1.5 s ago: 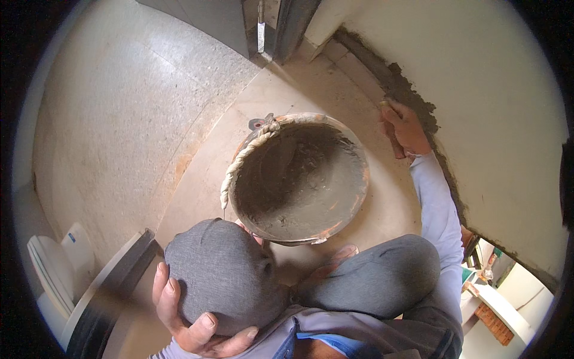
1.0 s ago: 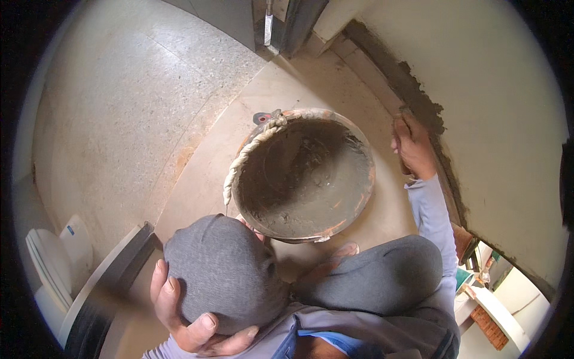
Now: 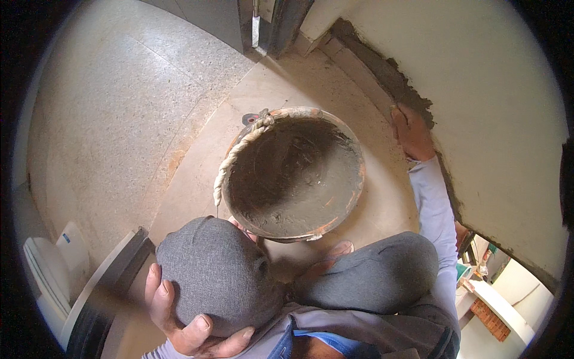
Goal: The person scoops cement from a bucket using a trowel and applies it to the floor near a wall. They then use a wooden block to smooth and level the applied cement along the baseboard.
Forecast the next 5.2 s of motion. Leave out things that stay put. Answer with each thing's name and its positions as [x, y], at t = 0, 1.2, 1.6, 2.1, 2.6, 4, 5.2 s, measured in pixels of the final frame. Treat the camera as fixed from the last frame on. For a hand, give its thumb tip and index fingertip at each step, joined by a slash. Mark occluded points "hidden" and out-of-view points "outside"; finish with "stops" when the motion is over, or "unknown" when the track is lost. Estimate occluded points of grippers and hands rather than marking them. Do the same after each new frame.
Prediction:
metal trowel with wooden handle: [384, 92] [389, 98] [392, 75] [405, 87] [395, 95] [359, 204] [389, 107]
cement bucket with rope-wrapped handle: [292, 174] [292, 174] [292, 174] [292, 174] [292, 174] [342, 181] [297, 171]
left hand: [260, 332]/[233, 329] [240, 332]/[185, 315] [236, 334]/[185, 314] [239, 337]/[186, 323] [157, 175]/[153, 153] [358, 171]/[350, 137] [263, 355]/[196, 336]
right hand: [393, 114]/[393, 114] [399, 127]/[401, 118] [396, 106]/[396, 102] [407, 120]/[406, 113] [399, 121]/[401, 115] [394, 197]/[385, 190] [384, 144]/[391, 132]

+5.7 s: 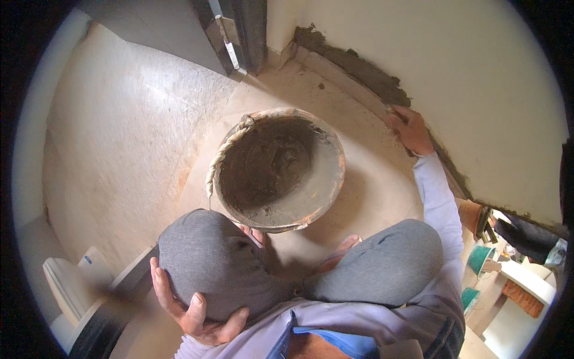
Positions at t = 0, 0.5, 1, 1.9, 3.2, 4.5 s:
metal trowel with wooden handle: [375, 94] [374, 88] [388, 84] [377, 55] [369, 61] [332, 68]
left hand: [246, 312]/[198, 296] [246, 313]/[197, 295] [240, 318]/[194, 295] [228, 321]/[170, 278] [233, 325]/[215, 308] [206, 156]/[216, 160]
right hand: [392, 118]/[393, 111] [384, 111]/[389, 103] [399, 115]/[402, 106] [406, 86]/[406, 78] [395, 83]/[395, 72] [341, 96]/[346, 90]

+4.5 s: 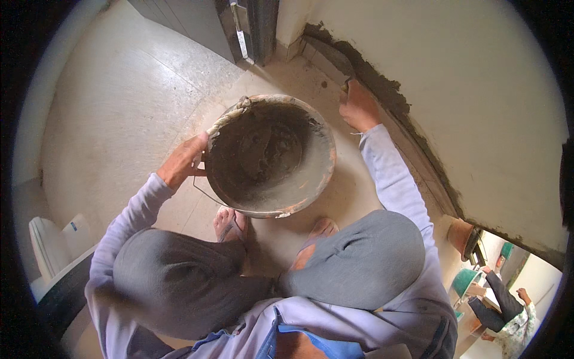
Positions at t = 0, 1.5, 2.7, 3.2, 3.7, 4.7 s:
metal trowel with wooden handle: [339, 66] [307, 175] [348, 101] [366, 101] stops
cement bucket with rope-wrapped handle: [270, 156] [287, 160] [249, 153] stops
left hand: [204, 130]/[213, 138] [277, 118]/[272, 110] outside unknown
right hand: [345, 95]/[351, 90] [337, 168]/[328, 161] [344, 136]/[352, 126] [370, 133]/[373, 129] [377, 126]/[383, 119] [375, 129]/[381, 122]

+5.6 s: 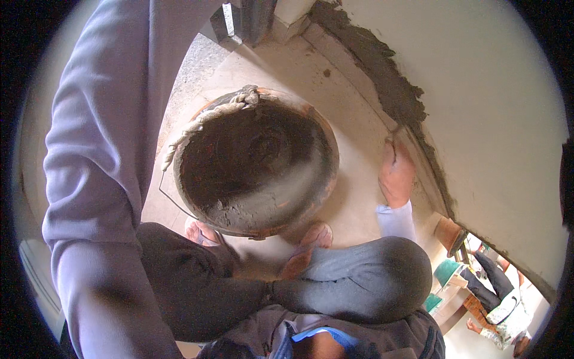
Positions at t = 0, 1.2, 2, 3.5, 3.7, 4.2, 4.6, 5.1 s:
metal trowel with wooden handle: [393, 112] [378, 77] [371, 90] [364, 85] [371, 79] [366, 76] [359, 80] [365, 80]
right hand: [386, 143]/[391, 131] [381, 113]/[388, 101] [364, 125]/[369, 115] [355, 119]/[364, 108] [365, 114]/[374, 104] [358, 109]/[365, 100] [352, 118]/[361, 106] [355, 113]/[363, 101]

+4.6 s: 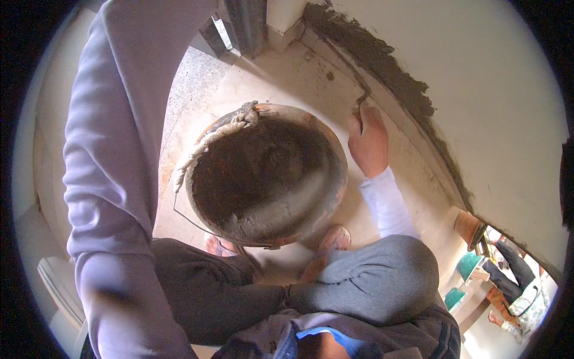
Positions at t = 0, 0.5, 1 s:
metal trowel with wooden handle: [359, 81] [365, 80] [378, 93]
right hand: [355, 121]/[364, 108] [358, 116]/[365, 102] [372, 134]/[380, 120]

